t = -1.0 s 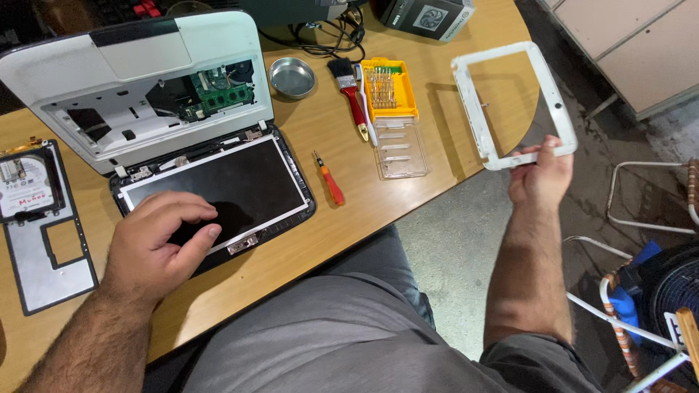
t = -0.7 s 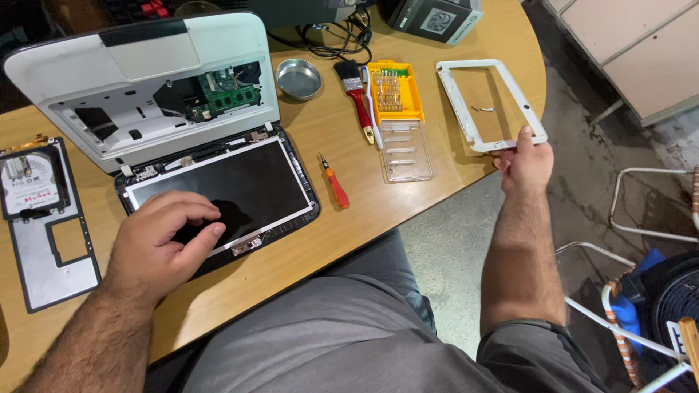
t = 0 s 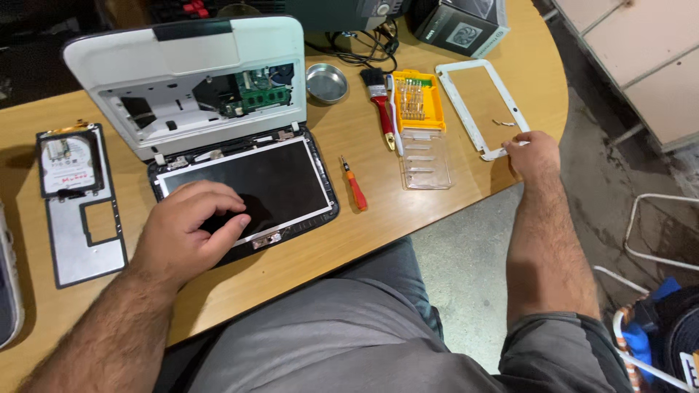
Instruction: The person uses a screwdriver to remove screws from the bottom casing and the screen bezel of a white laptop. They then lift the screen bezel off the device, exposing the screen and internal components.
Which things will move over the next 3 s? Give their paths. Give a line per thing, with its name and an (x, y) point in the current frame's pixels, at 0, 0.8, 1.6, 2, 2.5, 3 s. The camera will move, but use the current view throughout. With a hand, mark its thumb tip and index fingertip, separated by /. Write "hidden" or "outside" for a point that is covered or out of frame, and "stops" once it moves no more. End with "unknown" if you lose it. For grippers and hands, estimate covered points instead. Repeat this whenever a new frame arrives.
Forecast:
orange-handled screwdriver: (354, 186) (354, 186) (348, 173) (360, 145) (247, 191) (241, 193)
left hand: (246, 216)/(243, 210) (208, 185)/(207, 165) (240, 247)/(229, 167) (241, 218)/(230, 164) (245, 200)/(242, 185) (228, 193)/(235, 183)
right hand: (506, 143)/(516, 142) (355, 214)/(351, 184) (354, 195)/(346, 179) (369, 144)/(372, 132) (245, 198)/(244, 185) (317, 37)/(313, 37)

